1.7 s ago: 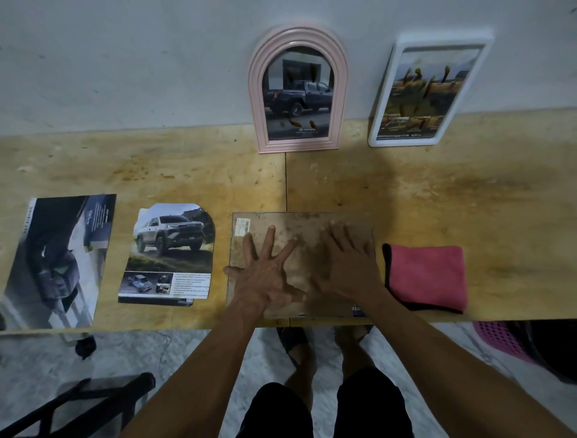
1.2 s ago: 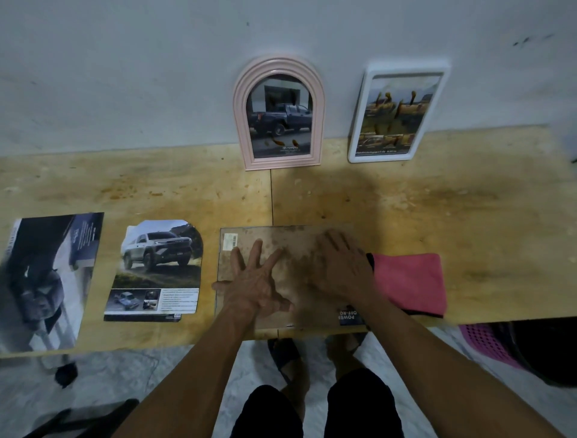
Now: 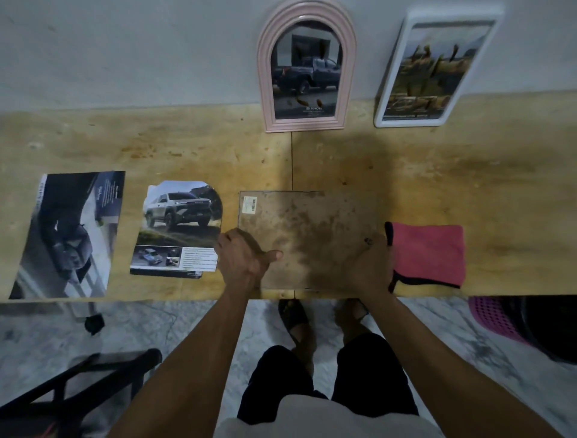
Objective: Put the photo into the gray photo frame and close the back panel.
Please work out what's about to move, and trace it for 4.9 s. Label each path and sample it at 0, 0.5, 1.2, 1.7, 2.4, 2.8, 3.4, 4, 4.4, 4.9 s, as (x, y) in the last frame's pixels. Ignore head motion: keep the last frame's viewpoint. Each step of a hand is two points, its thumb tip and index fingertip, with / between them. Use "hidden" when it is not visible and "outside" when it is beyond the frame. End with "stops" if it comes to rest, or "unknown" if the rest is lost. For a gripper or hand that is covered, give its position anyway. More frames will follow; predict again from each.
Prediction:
gray rectangular photo frame: (309, 240) (308, 242) (309, 241) (309, 241) (310, 243) (309, 225) (298, 172) (290, 227) (298, 233) (299, 236)
left hand: (283, 251)/(236, 238) (299, 271)/(251, 227) (291, 285)/(253, 226) (317, 285)/(300, 216) (284, 273)/(243, 243) (263, 242)/(238, 230) (195, 169)/(211, 177) (186, 161)/(203, 199) (230, 251)/(240, 247) (244, 262)/(240, 238)
right hand: (361, 244)/(377, 233) (337, 262)/(351, 235) (348, 272)/(352, 241) (347, 245)/(355, 215) (376, 261)/(383, 236) (373, 236)/(380, 227) (391, 133)/(401, 163) (378, 205)/(358, 217) (373, 223)/(362, 232) (372, 241)/(370, 242)

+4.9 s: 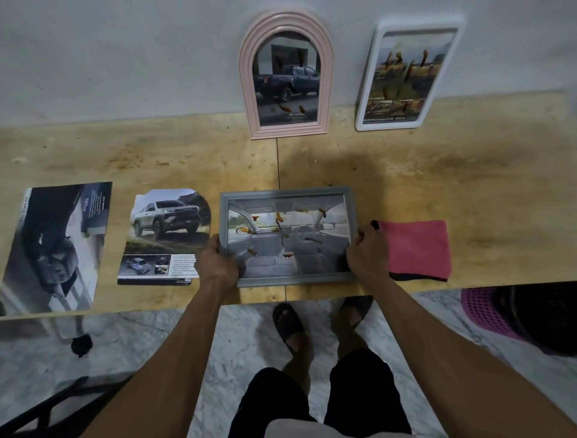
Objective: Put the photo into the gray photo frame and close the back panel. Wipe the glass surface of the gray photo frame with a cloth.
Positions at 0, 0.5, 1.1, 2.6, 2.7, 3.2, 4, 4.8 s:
pink cloth with black trim: (417, 250) (417, 250) (415, 244) (344, 205) (336, 203) (299, 209) (244, 226) (263, 231)
left hand: (233, 265)/(229, 242) (238, 263)/(232, 244) (233, 262)/(232, 242) (230, 232)/(225, 210) stops
right hand: (359, 238)/(357, 239) (363, 232)/(360, 235) (383, 233)/(431, 228) (342, 218)/(353, 199) (335, 216)/(347, 193) (292, 217)/(313, 199) (253, 249)/(241, 221) (268, 239)/(266, 229)

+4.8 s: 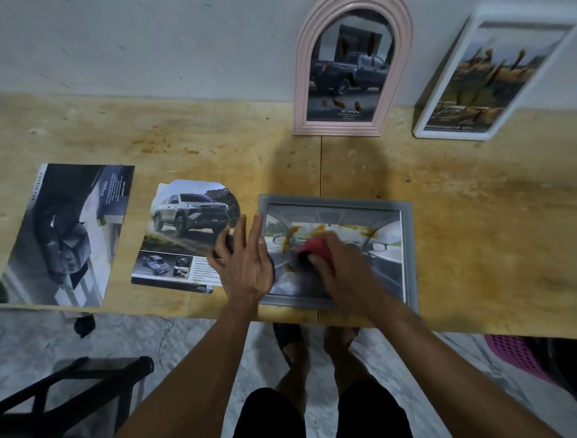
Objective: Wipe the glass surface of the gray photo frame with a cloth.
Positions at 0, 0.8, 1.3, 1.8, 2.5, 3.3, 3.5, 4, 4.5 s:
pink cloth with black trim: (315, 252) (291, 273) (319, 220) (346, 228) (363, 216) (393, 231) (384, 226) (295, 223) (289, 238)
right hand: (310, 256)/(309, 244) (295, 294)/(285, 271) (316, 231)/(315, 217) (340, 220)/(348, 217) (362, 218)/(364, 206) (401, 218)/(405, 215) (371, 232)/(393, 216) (287, 230)/(293, 216) (290, 251)/(290, 234)

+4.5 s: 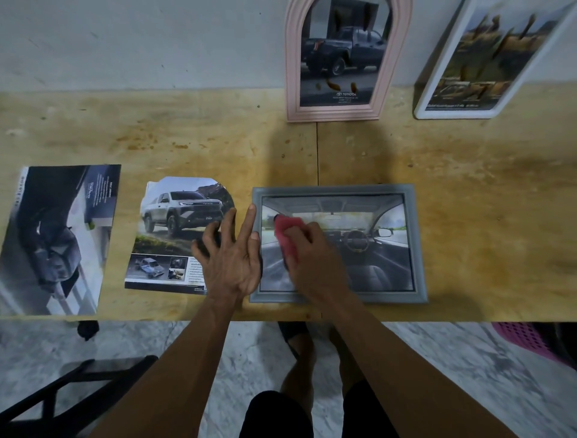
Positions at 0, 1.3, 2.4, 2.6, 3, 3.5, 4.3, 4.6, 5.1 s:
pink cloth with black trim: (288, 233) (277, 246) (326, 265) (364, 260) (381, 237) (377, 212) (463, 216) (473, 231) (473, 231)
left hand: (253, 233)/(249, 207) (252, 234)/(250, 207) (255, 233)/(251, 206) (256, 233)/(251, 207) (256, 233)/(252, 207) (259, 233)/(253, 207) (258, 233)/(251, 232) (255, 232)/(255, 239) (254, 227)/(254, 232)
right hand: (289, 246)/(288, 229) (279, 269)/(286, 249) (334, 279)/(342, 263) (375, 271)/(383, 261) (389, 241)/(401, 239) (395, 219)/(398, 209) (453, 239)/(471, 220) (415, 245)/(420, 237) (426, 238)/(415, 235)

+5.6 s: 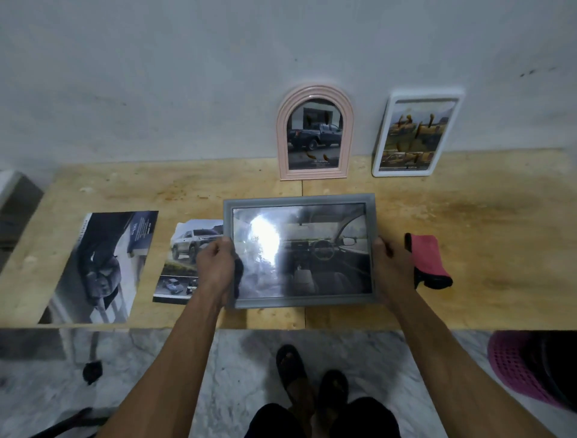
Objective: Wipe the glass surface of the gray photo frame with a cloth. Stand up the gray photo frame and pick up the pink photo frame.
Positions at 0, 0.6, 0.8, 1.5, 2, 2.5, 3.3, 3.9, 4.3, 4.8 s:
gray rectangular photo frame: (300, 250) (205, 185) (173, 156) (191, 142) stops
pink arched photo frame: (315, 134) (315, 134) (315, 134) (315, 134) (315, 134) (315, 134) (313, 132) (305, 174) (306, 218) (311, 264)
left hand: (227, 239)/(235, 252) (110, 193)/(117, 186) (88, 161)/(95, 155) (127, 144)/(134, 139) (130, 142)/(137, 138) (159, 159)/(160, 156) (279, 141)/(280, 137) (257, 184)/(268, 181) (236, 210)/(247, 217) (272, 267)/(260, 268)
right hand: (381, 239)/(372, 238) (290, 168)/(288, 165) (253, 145)/(250, 141) (248, 141)/(252, 137) (249, 140)/(255, 135) (266, 147)/(268, 140) (346, 140)/(347, 128) (350, 166)/(345, 165) (348, 223)/(345, 216) (330, 298)/(323, 292)

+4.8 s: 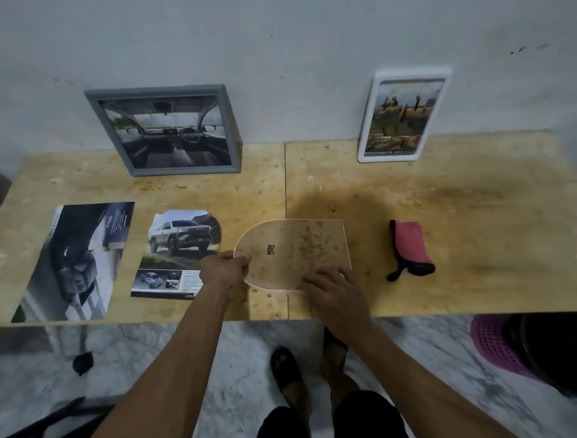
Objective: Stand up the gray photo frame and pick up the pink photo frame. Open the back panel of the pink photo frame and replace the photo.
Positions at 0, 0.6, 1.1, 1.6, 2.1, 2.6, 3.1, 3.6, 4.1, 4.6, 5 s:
pink arched photo frame: (293, 256) (297, 260) (296, 260) (296, 259) (303, 259) (329, 254) (319, 257) (298, 266) stops
brown arched back panel: (293, 256) (296, 260) (295, 260) (296, 258) (289, 258) (273, 258) (254, 250) (289, 198) (296, 173) stops
left hand: (254, 260)/(242, 261) (261, 267)/(243, 261) (261, 266)/(257, 272) (265, 247)/(245, 259) (271, 257)/(249, 267) (253, 260)/(240, 265) (227, 252)/(219, 253) (259, 210)/(243, 199) (272, 191)/(251, 183) (272, 194)/(258, 191) (249, 223)/(245, 220)
right hand: (311, 291)/(304, 285) (313, 290)/(315, 285) (323, 270)/(346, 245) (317, 276)/(344, 247) (312, 275)/(344, 247) (323, 269)/(340, 250) (327, 262)/(342, 242) (337, 209)/(339, 199) (333, 187)/(342, 179) (331, 192)/(338, 185) (335, 217)/(338, 206)

